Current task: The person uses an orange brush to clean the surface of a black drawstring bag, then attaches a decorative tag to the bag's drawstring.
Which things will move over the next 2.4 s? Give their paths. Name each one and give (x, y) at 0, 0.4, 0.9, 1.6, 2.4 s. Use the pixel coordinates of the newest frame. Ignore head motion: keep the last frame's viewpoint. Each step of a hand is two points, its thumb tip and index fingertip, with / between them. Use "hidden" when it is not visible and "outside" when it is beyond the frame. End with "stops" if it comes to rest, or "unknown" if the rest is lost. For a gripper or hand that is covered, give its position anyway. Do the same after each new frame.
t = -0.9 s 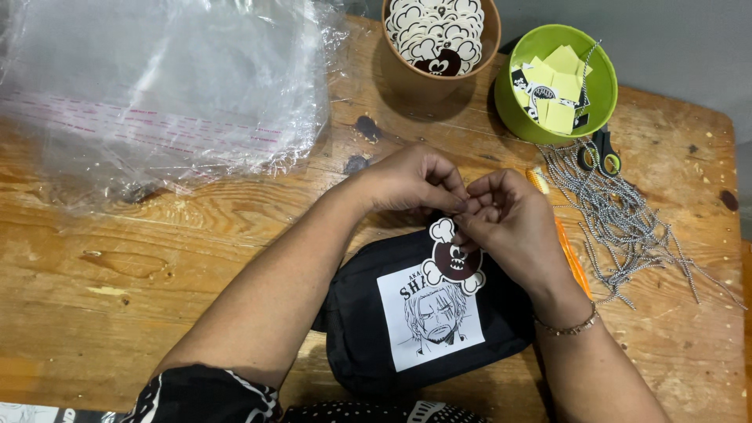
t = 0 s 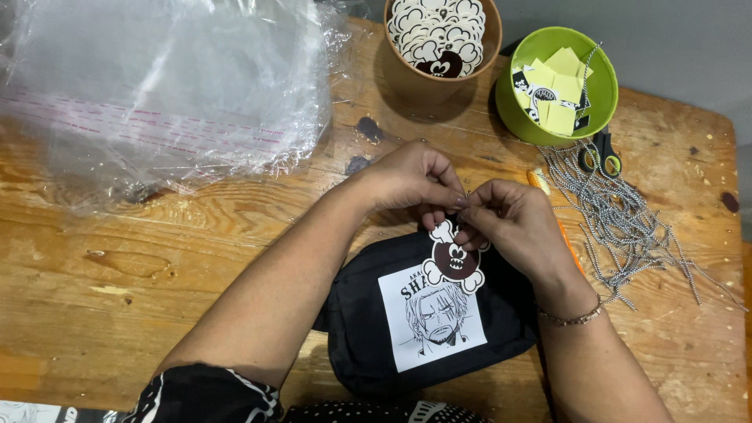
short silver ball chain: (462, 206) (460, 208) (454, 210) (459, 206) (484, 211)
left hand: (463, 207)/(459, 200) (465, 192)/(459, 197) (461, 194)/(454, 203) (468, 198)/(451, 209) (480, 205)/(459, 207)

